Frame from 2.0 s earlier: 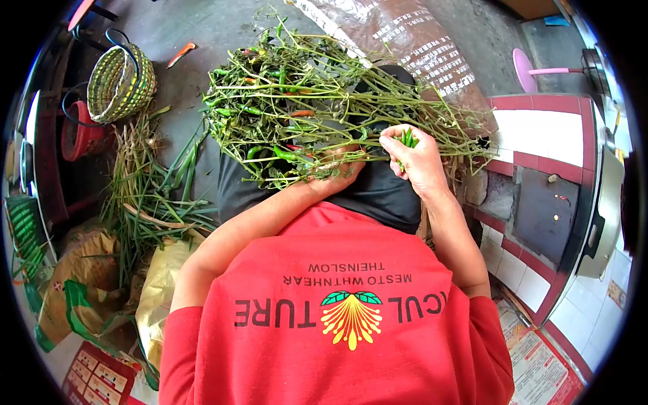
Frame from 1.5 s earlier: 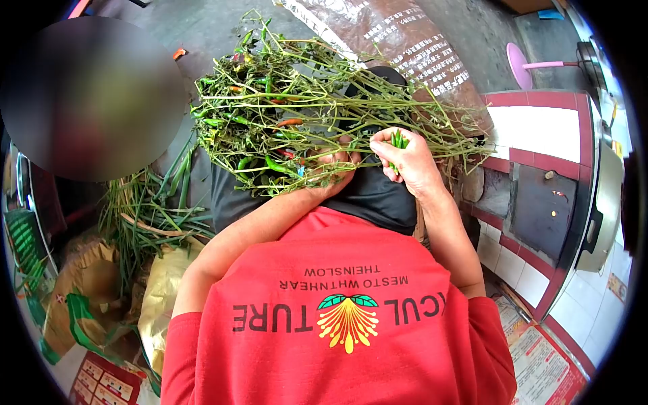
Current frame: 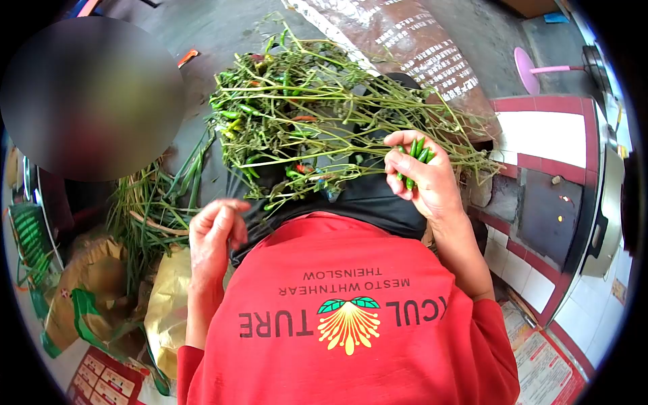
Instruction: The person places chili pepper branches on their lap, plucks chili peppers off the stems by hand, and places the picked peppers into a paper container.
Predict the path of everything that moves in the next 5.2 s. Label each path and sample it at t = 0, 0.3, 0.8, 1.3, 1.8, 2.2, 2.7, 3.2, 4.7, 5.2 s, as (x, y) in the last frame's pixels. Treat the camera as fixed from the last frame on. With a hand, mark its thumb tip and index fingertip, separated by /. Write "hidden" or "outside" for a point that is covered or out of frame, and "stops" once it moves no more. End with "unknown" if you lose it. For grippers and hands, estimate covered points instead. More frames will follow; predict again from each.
handful of green and red chilies: (415, 160) (363, 152) (450, 97) (442, 115) (439, 117) (427, 103) (418, 95) (398, 73) (403, 73) (395, 105)
left hand: (231, 207)/(247, 208) (307, 125)/(341, 119) (356, 14)/(358, 7) (375, 95)/(369, 88) (376, 108)/(370, 104) (370, 90)/(371, 85) (368, 80)/(367, 77) (368, 79)/(363, 73) (375, 75)/(372, 75) (360, 85)/(353, 93)
right hand: (394, 152)/(388, 144) (330, 158)/(329, 149) (425, 85)/(430, 88) (424, 101)/(426, 104) (422, 104)/(423, 106) (410, 94)/(411, 100) (402, 91)/(406, 96) (381, 74)/(387, 76) (389, 69)/(390, 76) (377, 104)/(381, 90)

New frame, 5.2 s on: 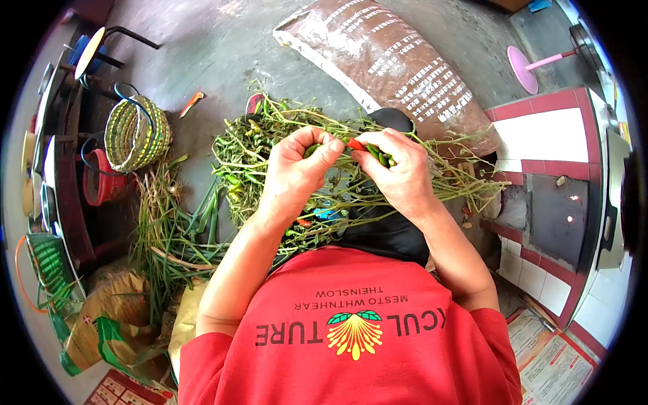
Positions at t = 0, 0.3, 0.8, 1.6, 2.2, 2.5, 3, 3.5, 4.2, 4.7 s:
handful of green and red chilies: (375, 153) (353, 172) (327, 192) (281, 186) (232, 224) (231, 223) (231, 225) (206, 244) (196, 245) (256, 218)
left hand: (339, 141)/(335, 148) (323, 166)/(321, 167) (303, 189)/(299, 188) (185, 217)/(202, 205) (224, 197)/(238, 180) (227, 204)/(246, 185) (215, 204)/(226, 207) (191, 226)/(199, 237) (180, 224)/(185, 241) (421, 145)/(419, 150)
right hand: (359, 154)/(360, 140) (347, 176)/(346, 164) (327, 195)/(321, 188) (265, 200)/(263, 193) (221, 237)/(222, 204) (220, 245)/(217, 198) (264, 164)/(257, 178) (302, 168)/(306, 174) (310, 205)/(311, 200) (412, 120)/(371, 114)

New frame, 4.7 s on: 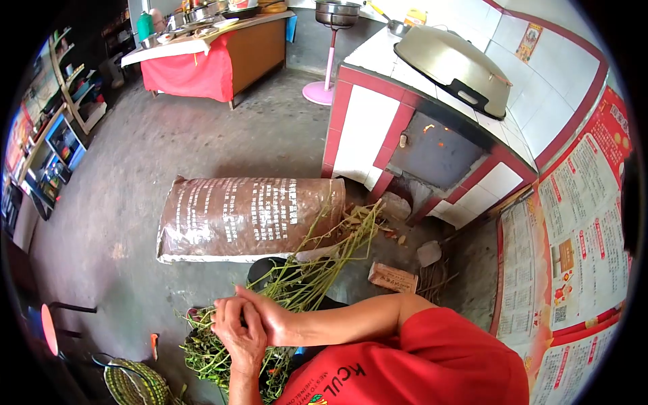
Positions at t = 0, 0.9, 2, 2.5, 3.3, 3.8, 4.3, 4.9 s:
bundle of chili pepper branches: (273, 309) (273, 309) (252, 317) (217, 316) (157, 315) (186, 340) (184, 350) (183, 364)
handful of green and red chilies: (232, 391) (260, 309) (335, 314) (370, 308) (418, 306) (410, 304) (383, 247) (366, 276)
tan printed paper container: (393, 277) (393, 277) (393, 277) (393, 277) (393, 277) (393, 277) (369, 254) (370, 227)
left hand: (243, 305)/(246, 307) (222, 342)/(206, 331) (278, 331)/(257, 292) (245, 311)/(230, 289) (148, 269)/(126, 262) (170, 292)/(145, 288) (171, 314)/(149, 303) (166, 355)/(147, 341)
right hand: (237, 289)/(218, 308) (250, 286)/(239, 297) (326, 298)/(321, 306) (364, 296)/(357, 296) (419, 297)/(415, 299) (408, 298)/(406, 300) (378, 236)/(374, 239) (358, 268)/(358, 269)

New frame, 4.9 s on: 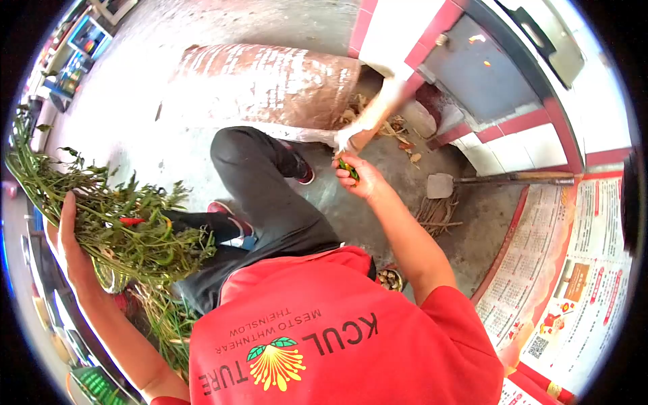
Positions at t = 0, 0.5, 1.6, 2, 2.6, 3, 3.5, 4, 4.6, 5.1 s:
bundle of chili pepper branches: (106, 218) (211, 228) (227, 236) stops
handful of green and red chilies: (348, 169) (301, 164) (221, 180) (195, 172) (174, 195) (167, 178) (175, 162) hidden hidden hidden
tan printed paper container: (373, 113) (282, 80) (137, 105) (105, 143) (125, 149) (151, 153) (172, 171) (171, 170) (201, 152) (208, 139)
left hand: (66, 194)/(65, 183) (209, 241)/(183, 213) (134, 127)/(118, 111) (99, 148)/(83, 145) (127, 154)/(108, 150) (154, 166)/(151, 165) (175, 184)/(179, 177) (173, 187)/(179, 194) (210, 158)/(209, 162) (211, 142)/(216, 146)
right hand: (341, 157)/(341, 157) (289, 146)/(285, 153) (210, 177)/(205, 172) (185, 164)/(180, 161) (162, 193)/(159, 193) (155, 164)/(153, 165) (169, 135)/(164, 143) (171, 126)/(166, 141) (204, 110)/(196, 123) (220, 101)/(206, 112)

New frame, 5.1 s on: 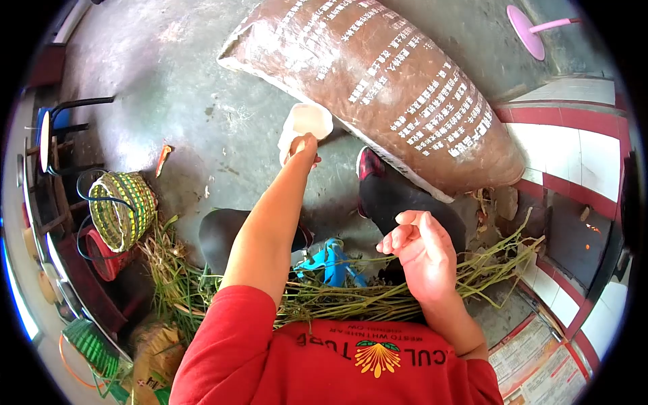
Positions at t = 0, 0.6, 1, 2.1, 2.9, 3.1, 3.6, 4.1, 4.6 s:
bundle of chili pepper branches: (334, 299) (334, 299) (303, 304) (314, 260) (318, 250) stops
tan printed paper container: (305, 128) (284, 168) stops
small handful of green chilies: hidden hidden hidden hidden hidden hidden (269, 364) (273, 350) (278, 344)
left hand: (309, 137)/(311, 141) (243, 246)/(244, 227) (215, 331)/(209, 318) (268, 340)/(263, 338) (265, 342)/(260, 339) (208, 324)/(203, 319) (270, 366)/(275, 362) (279, 349)/(277, 340) (284, 349)/(280, 339)
right hand: (431, 214)/(402, 218) (353, 300)/(344, 289) (329, 354)/(324, 327) (291, 352)/(291, 353) (294, 358)/(299, 362) (301, 357)/(302, 361) (308, 359)/(301, 356) (295, 334)/(284, 328) (290, 348)/(284, 345)

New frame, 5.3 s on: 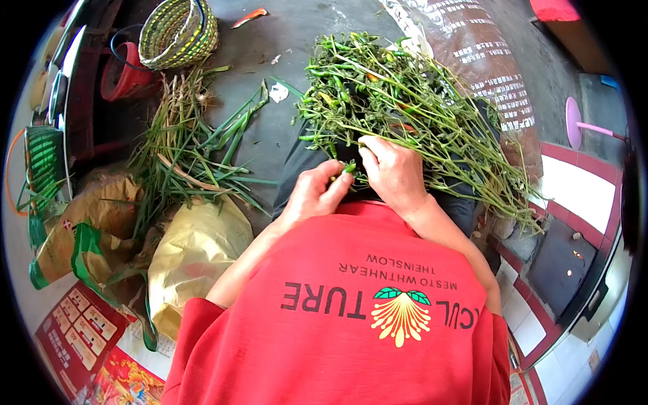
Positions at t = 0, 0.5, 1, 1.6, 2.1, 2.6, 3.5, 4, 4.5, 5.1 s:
small handful of green chilies: (347, 169) (295, 138) (302, 150) (288, 161) (289, 162) (297, 170) (291, 177) (326, 170) (349, 175) (358, 190)
small leafy chili sprig: hidden hidden hidden (330, 161) (328, 163) (329, 173) (354, 177) (378, 177) (384, 178) (373, 172)
left hand: (349, 176)/(348, 180) (299, 143)/(300, 134) (306, 153)/(305, 139) (290, 156)/(295, 164) (312, 160)/(307, 162) (319, 160)/(315, 162) (310, 163)/(313, 174) (355, 165)/(358, 168) (372, 181)/(372, 170) (367, 185)/(361, 179)
right hand: (365, 150)/(365, 141) (325, 143)/(327, 131) (325, 145)/(329, 143) (342, 148)/(341, 138) (333, 167)/(341, 163) (333, 170)/(339, 167) (375, 185)/(380, 166) (392, 186)/(382, 160) (391, 179)/(387, 161) (387, 173)/(393, 177)

